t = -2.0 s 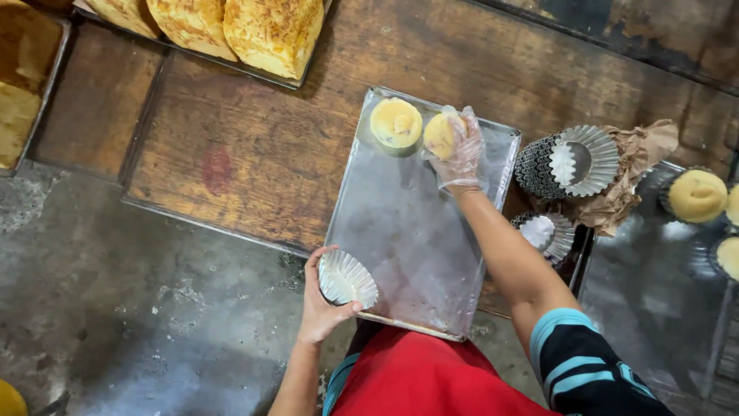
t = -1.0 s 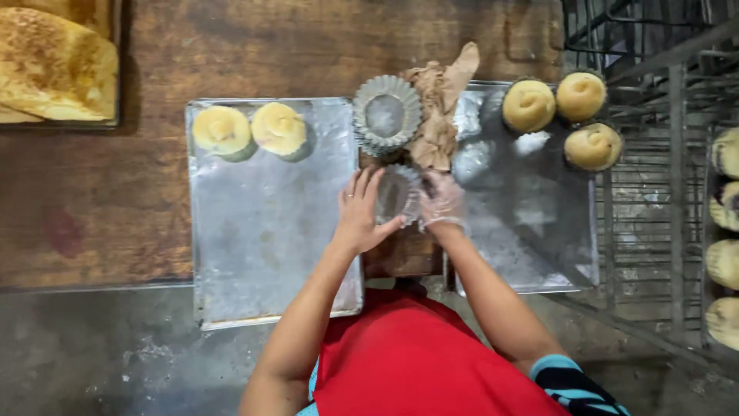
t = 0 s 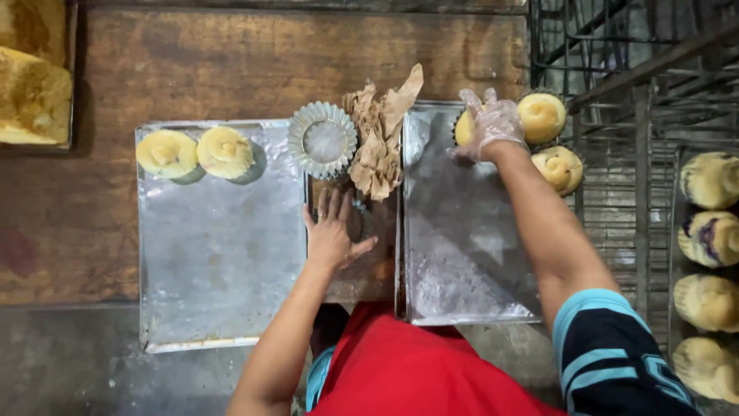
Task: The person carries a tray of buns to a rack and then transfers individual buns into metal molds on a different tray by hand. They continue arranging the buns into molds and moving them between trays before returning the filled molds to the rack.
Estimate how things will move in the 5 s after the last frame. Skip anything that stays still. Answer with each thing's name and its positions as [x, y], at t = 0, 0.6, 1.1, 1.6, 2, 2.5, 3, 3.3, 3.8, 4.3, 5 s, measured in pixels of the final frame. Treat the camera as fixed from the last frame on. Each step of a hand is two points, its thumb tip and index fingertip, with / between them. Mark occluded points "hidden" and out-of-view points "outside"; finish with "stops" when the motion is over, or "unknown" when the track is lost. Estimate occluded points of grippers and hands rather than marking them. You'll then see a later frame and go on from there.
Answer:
yellow swirl bun: [470, 128] [423, 265] [456, 271] [445, 296] [455, 265] [447, 250] [439, 243] [420, 235] [274, 181] [250, 181] [252, 191]
fluted metal mold: [466, 132] [408, 265] [430, 270] [420, 292] [431, 263] [430, 249] [419, 266] [312, 257] [215, 293] [228, 274] [341, 213]
left hand: [376, 241]/[346, 190] [393, 239]/[423, 228] [432, 310]/[431, 215] [444, 320]/[435, 207] [444, 313]/[421, 204] [445, 290]/[413, 192] [440, 312]/[409, 203] [314, 294]/[289, 203] [225, 320]/[199, 262] [223, 308]/[193, 250] [305, 252]/[257, 212]
right hand: [450, 158]/[465, 91] [421, 303]/[405, 227] [491, 297]/[469, 197] [493, 235]/[462, 209] [477, 249]/[454, 213] [456, 229]/[431, 212] [470, 213]/[414, 208] [474, 208]/[406, 197] [281, 167]/[276, 161] [246, 199]/[245, 159] [352, 206]/[359, 180]

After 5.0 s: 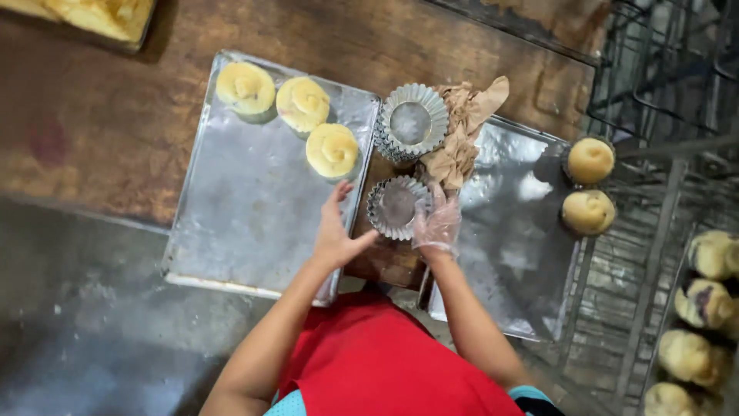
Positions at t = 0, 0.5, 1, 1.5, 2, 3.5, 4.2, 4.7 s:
yellow swirl bun: [246, 88] [246, 88] [235, 108] [250, 113] [250, 90] stops
yellow swirl bun: [303, 104] [303, 104] [303, 104] [303, 104] [303, 119] [307, 100] stops
yellow swirl bun: [331, 150] [331, 150] [331, 150] [331, 150] [331, 150] [356, 127] [361, 114] [361, 114]
fluted metal mold: [398, 207] [410, 205] [423, 204] stops
left hand: [375, 234]/[340, 181] [269, 206]/[226, 174] [245, 169]/[236, 144] [242, 150]/[221, 122] [266, 167]/[259, 150] [264, 201]/[259, 174] [245, 138]/[238, 116] [241, 141]/[229, 119]
right hand: [419, 202]/[434, 180] [363, 210]/[392, 168] [211, 133]/[213, 72] [229, 117]/[252, 85] [279, 85]/[300, 55] [344, 134]/[374, 111] [316, 148]/[343, 135] [298, 153]/[318, 140]

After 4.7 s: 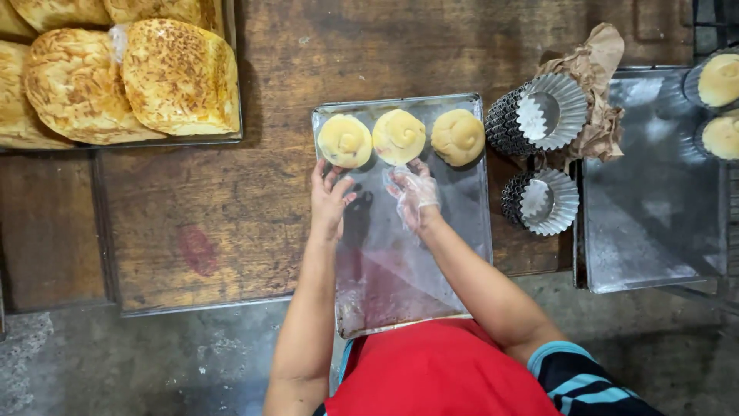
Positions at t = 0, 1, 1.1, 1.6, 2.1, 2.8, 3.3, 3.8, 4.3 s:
yellow swirl bun: [722, 136] [722, 136] [722, 136] [689, 149] [649, 176] [536, 259] [532, 250] [612, 238] [625, 257]
fluted metal mold: [710, 139] [710, 139] [710, 139] [674, 152] [630, 179] [514, 257] [506, 249] [571, 235] [578, 237]
left hand: [348, 181]/[323, 159] [420, 211]/[410, 190] [434, 212]/[425, 193] [561, 235]/[557, 220] [616, 248]/[603, 231] [513, 263]/[544, 231] [519, 262]/[528, 227] [614, 257]/[600, 221] [633, 270]/[607, 215]
right hand: [397, 176]/[408, 157] [517, 198]/[534, 171] [606, 175]/[660, 154] [673, 165]/[732, 116] [642, 195]/[689, 146] [550, 221]/[543, 184] [584, 215]/[577, 172] [642, 272]/[650, 249] [670, 272]/[662, 238]

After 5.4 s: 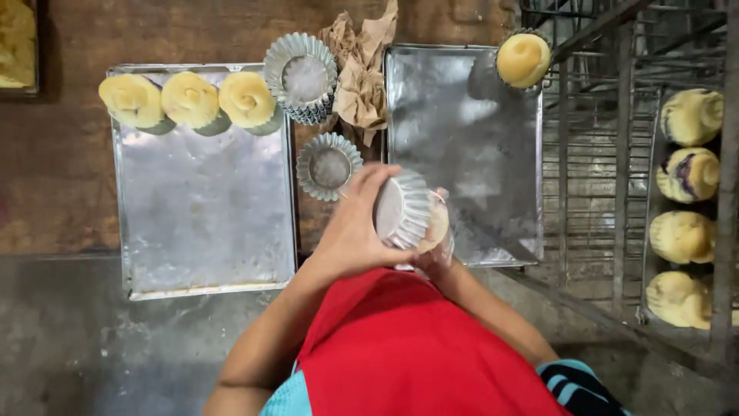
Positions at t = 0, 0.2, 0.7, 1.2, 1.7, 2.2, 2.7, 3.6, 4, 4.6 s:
yellow swirl bun: [433, 223] [420, 204] [318, 183] [175, 159] [151, 155] [139, 157] [153, 153] stops
yellow swirl bun: [523, 60] [523, 60] [523, 60] [523, 60] [523, 60] [523, 60] [523, 60] [523, 60] [525, 65] [459, 170]
fluted metal mold: [402, 209] [385, 192] [175, 242] [41, 300] [28, 290] [33, 270] [201, 213] [347, 159] [348, 174] [352, 159]
fluted metal mold: [521, 64] [521, 64] [521, 64] [521, 64] [521, 64] [521, 64] [521, 64] [521, 64] [524, 67] [453, 176]
left hand: [416, 254]/[398, 166] [402, 246]/[376, 150] [117, 297]/[177, 195] outside/[59, 265] outside/[41, 259] outside/[44, 238] [132, 226]/[188, 197] [351, 190]/[317, 143] [351, 201]/[321, 161] [425, 173]/[450, 171]
right hand: [441, 186]/[393, 178] [441, 183]/[395, 176] [334, 176]/[303, 162] [147, 180]/[164, 129] [143, 180]/[125, 137] [136, 191]/[119, 144] [222, 202]/[227, 188] [456, 102]/[503, 73] [496, 79]/[558, 31] [445, 196]/[465, 148]

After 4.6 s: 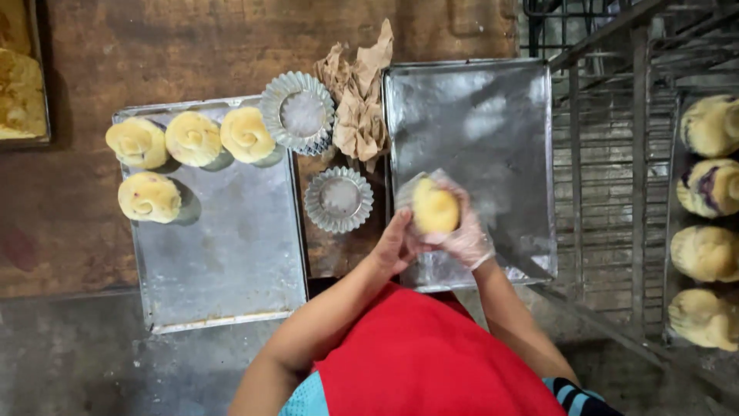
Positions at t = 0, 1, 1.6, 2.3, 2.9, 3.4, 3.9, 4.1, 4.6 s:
yellow swirl bun: [435, 209] [446, 249] [440, 261] [434, 273] [276, 231] [220, 184] [236, 187] stops
fluted metal mold: [430, 215] [425, 234] [410, 253] [411, 277] [155, 278] [83, 300] [63, 298] [75, 296] [273, 233]
left hand: [404, 211]/[432, 204] [426, 277]/[424, 197] [410, 289]/[407, 232] [414, 318]/[409, 227] [148, 293]/[173, 252] [102, 304]/[113, 269] [81, 305]/[108, 261] [86, 311]/[121, 261] [270, 252]/[258, 195]
right hand: [421, 237]/[441, 186] [478, 218]/[449, 204] [424, 222]/[408, 221] [419, 241]/[395, 230] [296, 201]/[266, 212] [218, 187]/[232, 161] [251, 189]/[258, 189] [250, 193]/[257, 188] [326, 212]/[323, 194]

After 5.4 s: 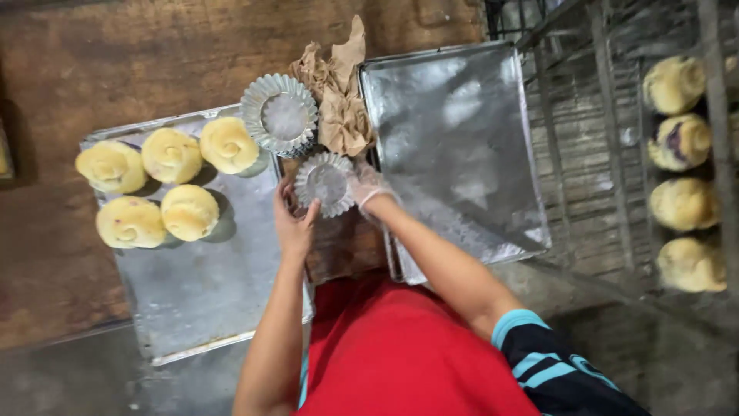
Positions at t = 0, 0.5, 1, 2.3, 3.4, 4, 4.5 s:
fluted metal mold: [326, 184] [289, 147] [264, 108] [286, 107] hidden hidden hidden
short stack of fluted metal molds: [326, 186] [297, 147] [274, 112] [290, 116] hidden hidden hidden
metal baking tray of buns in molds: hidden hidden hidden hidden [733, 86] outside outside
left hand: [317, 202]/[288, 181] [285, 181]/[244, 133] [250, 94]/[243, 68] [413, 226]/[419, 214] [652, 277]/[656, 268] [700, 250]/[706, 239] [669, 226]/[673, 217]
right hand: [345, 170]/[351, 161] [334, 139]/[343, 105] [305, 90]/[299, 61] [520, 294]/[531, 274] [697, 206]/[698, 195] outside outside

